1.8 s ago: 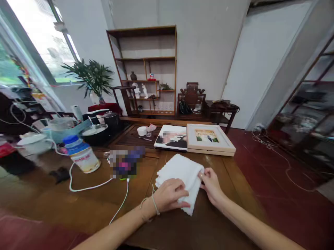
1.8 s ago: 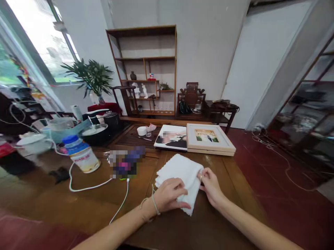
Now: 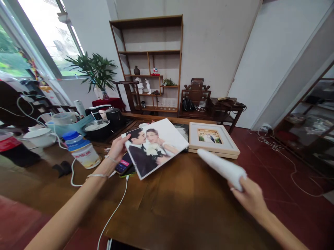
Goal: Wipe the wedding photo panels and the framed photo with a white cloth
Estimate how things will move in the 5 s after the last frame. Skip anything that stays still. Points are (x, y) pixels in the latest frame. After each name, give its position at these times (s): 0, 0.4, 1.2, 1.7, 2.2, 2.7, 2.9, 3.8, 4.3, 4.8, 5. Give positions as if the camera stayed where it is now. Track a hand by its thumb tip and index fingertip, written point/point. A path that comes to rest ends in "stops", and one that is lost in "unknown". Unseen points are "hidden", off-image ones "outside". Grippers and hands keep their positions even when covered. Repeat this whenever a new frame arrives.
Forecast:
white cloth: (223, 167) (247, 178) (212, 174) (207, 169) (212, 167) (218, 201) (212, 171) (210, 170) (209, 194) (211, 186) (209, 209)
white wedding couple photo panel: (155, 146) (193, 198) (187, 180) stops
left hand: (133, 136)/(133, 137) (166, 162)/(167, 163) (174, 172)/(171, 158) (175, 181)/(174, 163) (177, 182)/(176, 167) (175, 180)/(178, 167) stops
right hand: (235, 182)/(238, 189) (249, 195)/(243, 172) (216, 193)/(208, 193) (215, 185)/(209, 182) (209, 180)/(204, 179) (219, 228)/(213, 230) (211, 187)/(205, 184) (208, 185)/(203, 183) (207, 224)/(203, 223) (207, 209)/(203, 209) (207, 243)/(206, 245)

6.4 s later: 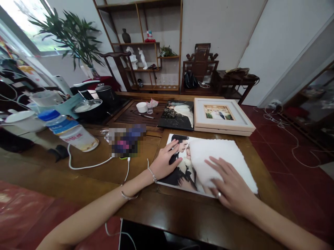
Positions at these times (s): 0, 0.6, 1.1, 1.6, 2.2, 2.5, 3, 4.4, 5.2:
white cloth: (220, 162) (219, 147) (214, 190) (222, 148) (220, 166) (221, 146) (212, 184) (198, 150) (201, 143)
left hand: (181, 158)/(182, 145) (180, 158)/(181, 144) (178, 155)/(182, 144) (178, 155)/(181, 143) (178, 156)/(181, 144) (178, 155)/(181, 143) (177, 155)/(182, 143) (172, 148)/(178, 138) (179, 156)/(185, 148)
right hand: (215, 184)/(212, 185) (213, 162)/(208, 160) (208, 221)/(211, 223) (217, 165)/(213, 165) (216, 189)/(212, 188) (214, 159)/(210, 157) (205, 210)/(202, 208) (192, 170)/(186, 168) (194, 147)/(196, 155)

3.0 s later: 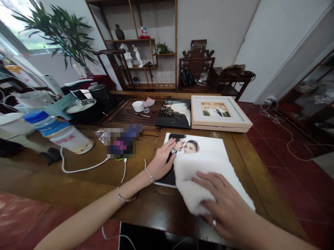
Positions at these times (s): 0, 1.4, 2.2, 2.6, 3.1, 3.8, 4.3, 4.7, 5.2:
white cloth: (210, 183) (196, 148) (199, 141) (193, 138) (232, 171) (221, 160) (230, 197) (220, 142) (222, 198)
left hand: (175, 154)/(179, 142) (170, 147)/(175, 136) (177, 155)/(182, 147) stops
right hand: (204, 209)/(201, 207) (190, 169)/(184, 167) (192, 146)/(194, 153) (190, 145)/(197, 152) (228, 198)/(231, 203) (226, 182)/(211, 179) (237, 227)/(213, 220) (228, 160)/(212, 156) (224, 226)/(220, 236)

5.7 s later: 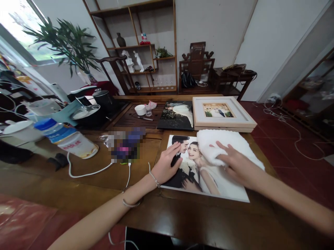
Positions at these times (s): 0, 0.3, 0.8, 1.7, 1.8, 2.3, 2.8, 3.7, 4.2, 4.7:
white cloth: (227, 149) (229, 203) (227, 148) (231, 150) (239, 167) (221, 149) (230, 201) (232, 187) (218, 144) (220, 205)
right hand: (230, 167)/(215, 164) (227, 231)/(220, 237) (226, 167)/(212, 162) (235, 168)/(221, 166) (239, 188)/(230, 191) (227, 169)/(214, 167) (230, 231)/(221, 232) (237, 218)/(235, 229) (220, 161)/(208, 158) (209, 237)/(206, 233)

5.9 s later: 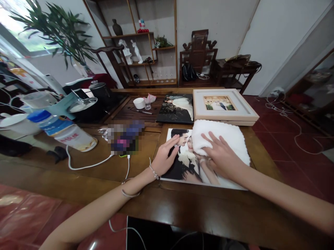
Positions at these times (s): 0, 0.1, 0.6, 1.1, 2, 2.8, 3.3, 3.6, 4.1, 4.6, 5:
white cloth: (219, 141) (208, 144) (229, 166) (184, 131) (226, 174) (238, 193) (225, 138) (235, 164) (224, 147) (226, 163) (219, 165)
left hand: (178, 147)/(183, 138) (175, 143)/(179, 135) (185, 158)/(189, 148) (184, 157)/(187, 149) (180, 152)/(184, 140) stops
right hand: (212, 159)/(201, 153) (206, 165)/(194, 159) (231, 194)/(213, 188) (189, 144)/(178, 146) (230, 204)/(219, 203) (230, 226)/(231, 228) (222, 154)/(216, 151) (232, 190)/(232, 194) (224, 168)/(218, 167) (222, 189)/(218, 190) (217, 187)/(210, 184)

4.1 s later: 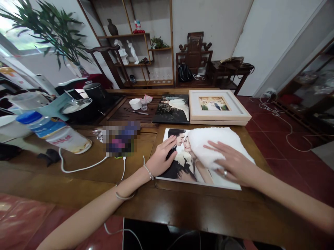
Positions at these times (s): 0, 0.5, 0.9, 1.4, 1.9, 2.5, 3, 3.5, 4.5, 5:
white cloth: (218, 147) (219, 162) (213, 163) (216, 154) (209, 150) (210, 189) (205, 137) (207, 180) (201, 178) (206, 139)
right hand: (218, 167)/(213, 166) (216, 187)/(212, 188) (211, 185)/(204, 183) (210, 176)/(205, 174) (206, 169)/(198, 165) (199, 219)/(198, 210) (197, 150)/(191, 148) (198, 210)/(198, 207) (203, 210)/(202, 210) (199, 148)/(195, 150)

